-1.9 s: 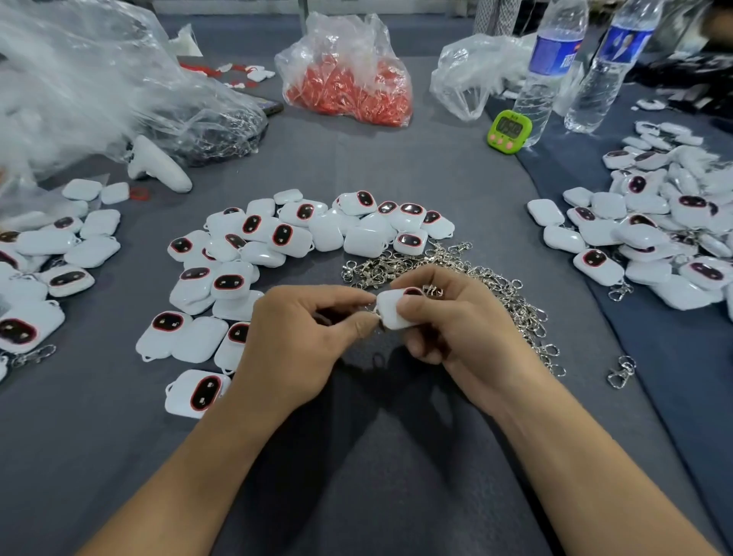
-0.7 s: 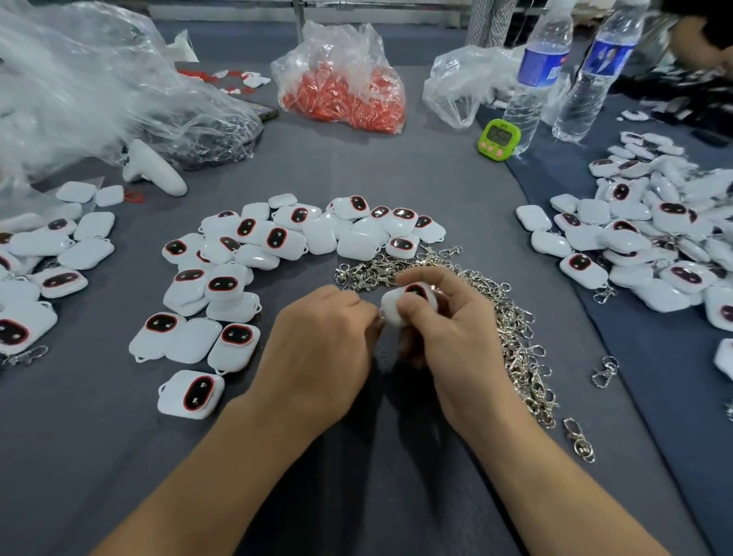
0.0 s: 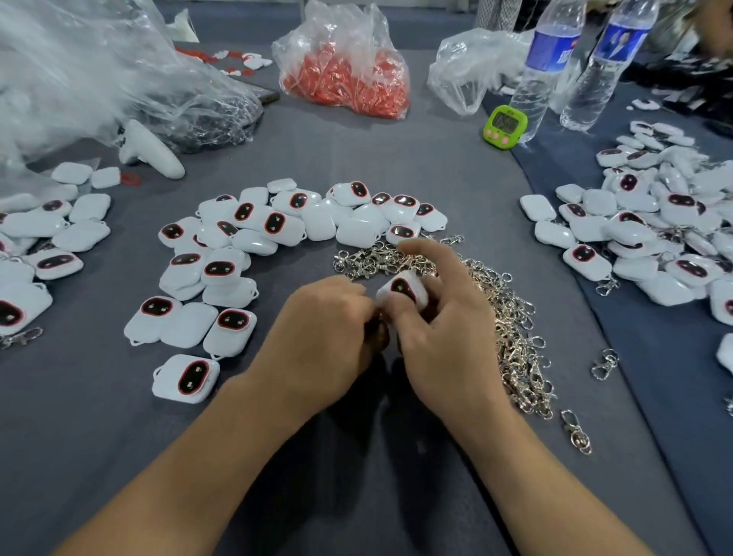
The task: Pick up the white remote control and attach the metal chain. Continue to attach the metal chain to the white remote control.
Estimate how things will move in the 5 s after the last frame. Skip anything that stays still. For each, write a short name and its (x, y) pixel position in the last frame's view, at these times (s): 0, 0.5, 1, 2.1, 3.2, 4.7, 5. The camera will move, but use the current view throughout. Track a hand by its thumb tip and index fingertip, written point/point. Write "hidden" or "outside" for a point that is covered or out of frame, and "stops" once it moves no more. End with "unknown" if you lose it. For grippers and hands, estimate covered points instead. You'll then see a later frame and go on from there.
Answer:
metal keychain clasp: (387, 321) (389, 317) (380, 295) (380, 283) hidden hidden hidden
white remote control fob: (221, 267) (221, 267) (221, 267) (221, 267) hidden (394, 292) (390, 312)
metal keychain clasp: hidden hidden hidden hidden (392, 302) (348, 273) (348, 269)
left hand: (375, 327)/(361, 336) (388, 300)/(394, 310) (388, 295)/(390, 321) (374, 283)/(380, 266) (254, 300)/(279, 286) (340, 266)/(348, 253) (340, 265)/(344, 246)
right hand: (392, 296)/(394, 258) (411, 279)/(424, 267) (405, 274)/(413, 266) (404, 290)/(398, 285) (409, 297)/(394, 290) (388, 282)/(365, 279) (358, 303)/(361, 305)

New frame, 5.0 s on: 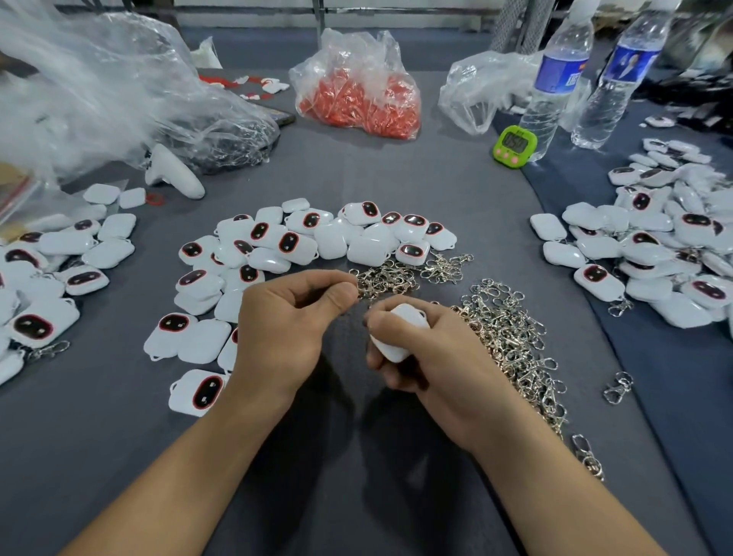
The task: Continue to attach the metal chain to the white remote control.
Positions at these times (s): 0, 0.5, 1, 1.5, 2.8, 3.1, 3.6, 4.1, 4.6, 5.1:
white remote control fob: (399, 331) (412, 335) (431, 319) (424, 326) (430, 319) (417, 326) stops
metal keychain clasp: (357, 289) (368, 296) (379, 318) (379, 326) (374, 331) (362, 315) (370, 322) (362, 322) (360, 319) (383, 315)
left hand: (351, 285)/(354, 268) (359, 290)/(364, 275) (377, 311)/(379, 291) (375, 324)/(378, 312) (366, 332)/(374, 329) (357, 321)/(359, 323) (370, 314)/(373, 309) (376, 330)/(373, 288) (370, 325)/(368, 296) (372, 319)/(380, 313)
right hand: (367, 323)/(370, 324) (376, 318)/(379, 318) (384, 312)/(384, 316) (385, 320)/(383, 324) (380, 325)/(378, 326) (378, 332)/(374, 318) (390, 325)/(381, 325) (390, 325)/(381, 323) (393, 326)/(385, 325) (382, 324)/(381, 318)

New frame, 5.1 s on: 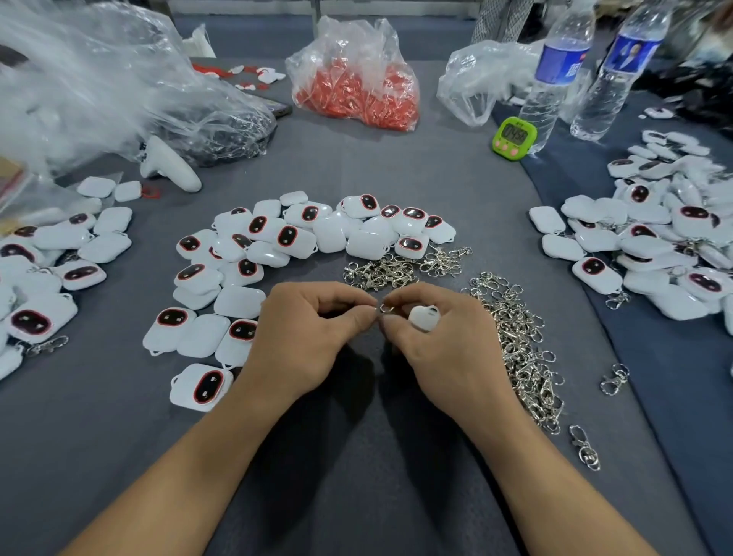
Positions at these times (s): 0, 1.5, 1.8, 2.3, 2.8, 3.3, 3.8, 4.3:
white remote control fob: (423, 318) (427, 320) (427, 316) (427, 313) (419, 325) (414, 318) (408, 311) (393, 317)
metal keychain clasp: (383, 308) (378, 325) (377, 321) (378, 326) (378, 330) (369, 323) (362, 318) (368, 331)
left hand: (372, 313)/(380, 307) (376, 322)/(383, 307) (375, 317)/(380, 303) (377, 324)/(381, 312) (375, 327)/(381, 314) (309, 294)/(309, 302) (364, 322)/(362, 321) (366, 327)/(371, 327)
right hand: (382, 317)/(381, 312) (384, 318)/(382, 319) (384, 315)/(381, 319) (383, 313)/(379, 314) (379, 315)/(376, 320) (400, 329)/(395, 314) (404, 319)/(397, 308) (392, 310)/(385, 304)

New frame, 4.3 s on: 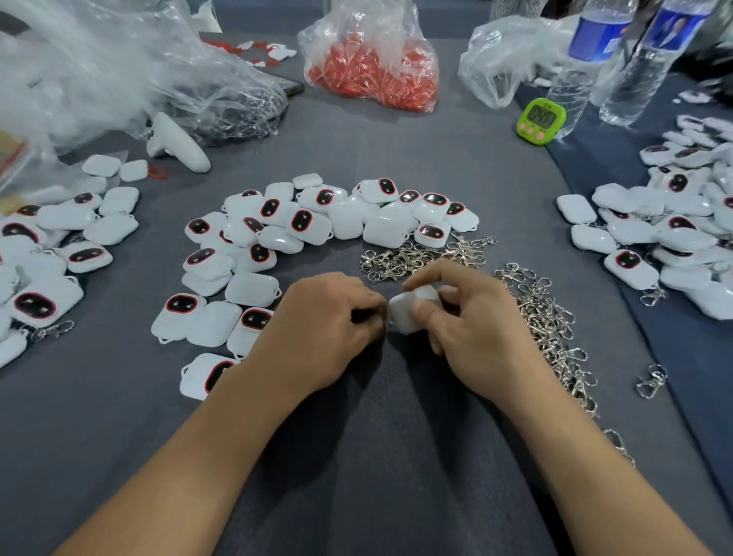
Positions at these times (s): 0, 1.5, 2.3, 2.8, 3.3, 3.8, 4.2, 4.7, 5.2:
white remote control fob: (413, 310) (418, 309) (440, 298) (446, 301) (430, 320) (440, 304) (433, 301) (437, 307) (453, 290)
metal keychain clasp: (387, 323) (392, 326) (410, 306) (422, 310) (399, 333) (410, 332) (397, 304) (411, 299) (427, 293)
left hand: (385, 319)/(389, 319) (389, 327)/(391, 327) (405, 308)/(413, 288) (425, 307)/(420, 303) (404, 335)/(400, 330) (417, 316)/(427, 332) (403, 307)/(412, 303) (410, 324)/(416, 325) (442, 295)/(443, 328)
right hand: (412, 302)/(406, 295) (421, 301)/(406, 294) (440, 290)/(423, 281) (442, 291)/(429, 284) (428, 306)/(418, 301) (439, 294)/(429, 282) (435, 294)/(425, 282) (429, 301)/(414, 291) (459, 277)/(447, 264)

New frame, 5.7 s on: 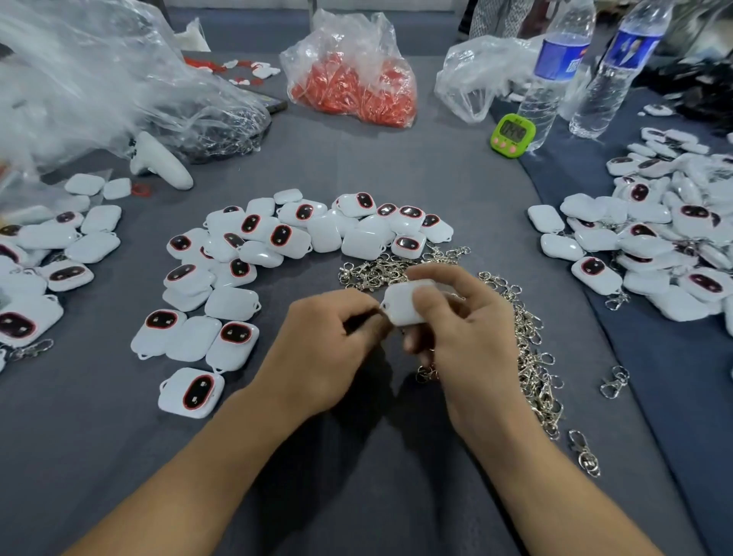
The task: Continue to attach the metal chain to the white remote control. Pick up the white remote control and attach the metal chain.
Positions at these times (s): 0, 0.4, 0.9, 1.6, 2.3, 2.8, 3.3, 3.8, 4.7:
white remote control fob: (410, 303) (405, 314) (418, 321) hidden hidden hidden hidden hidden hidden
white remote control fob: (363, 241) (363, 241) (363, 241) (363, 241) (362, 254) (440, 283) (471, 273) (461, 288) (430, 276)
metal keychain clasp: hidden hidden hidden hidden (408, 309) (406, 305) (405, 301) (400, 276) (383, 285)
left hand: (384, 314)/(389, 323) (388, 341)/(389, 352) (381, 307)/(390, 311) (372, 315)/(373, 296) (362, 258)/(369, 239) (435, 265)/(439, 256) (416, 305)/(412, 295) (392, 268)/(401, 254) (386, 295)/(399, 261)
right hand: (418, 290)/(409, 278) (397, 313)/(387, 297) (413, 322)/(400, 315) (488, 266)/(505, 230) (418, 305)/(409, 304) (424, 291)/(420, 259) (459, 273)/(449, 274) (439, 292)/(448, 285) (392, 280)/(390, 273)

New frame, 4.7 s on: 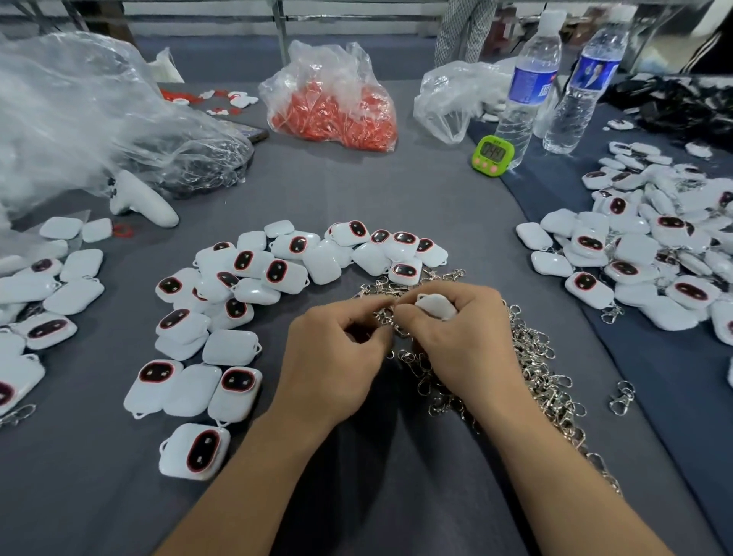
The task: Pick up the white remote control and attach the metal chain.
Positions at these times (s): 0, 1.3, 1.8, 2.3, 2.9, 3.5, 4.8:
white remote control fob: (435, 306) (418, 324) (436, 313) (428, 326) (431, 325) (439, 318) (415, 326)
metal keychain clasp: (388, 318) (344, 291) (378, 311) (391, 332) (390, 338) (393, 332) hidden
left hand: (392, 328)/(403, 293) (333, 283)/(340, 283) (364, 303)/(373, 305) (389, 333)/(396, 326) (387, 328)/(392, 318) (386, 329)/(392, 317) (365, 350)/(357, 348)
right hand: (396, 312)/(394, 306) (389, 332)/(374, 321) (401, 313)/(389, 302) (393, 321)/(391, 324) (397, 325)/(389, 326) (394, 321)/(395, 317) (408, 337)/(396, 324)

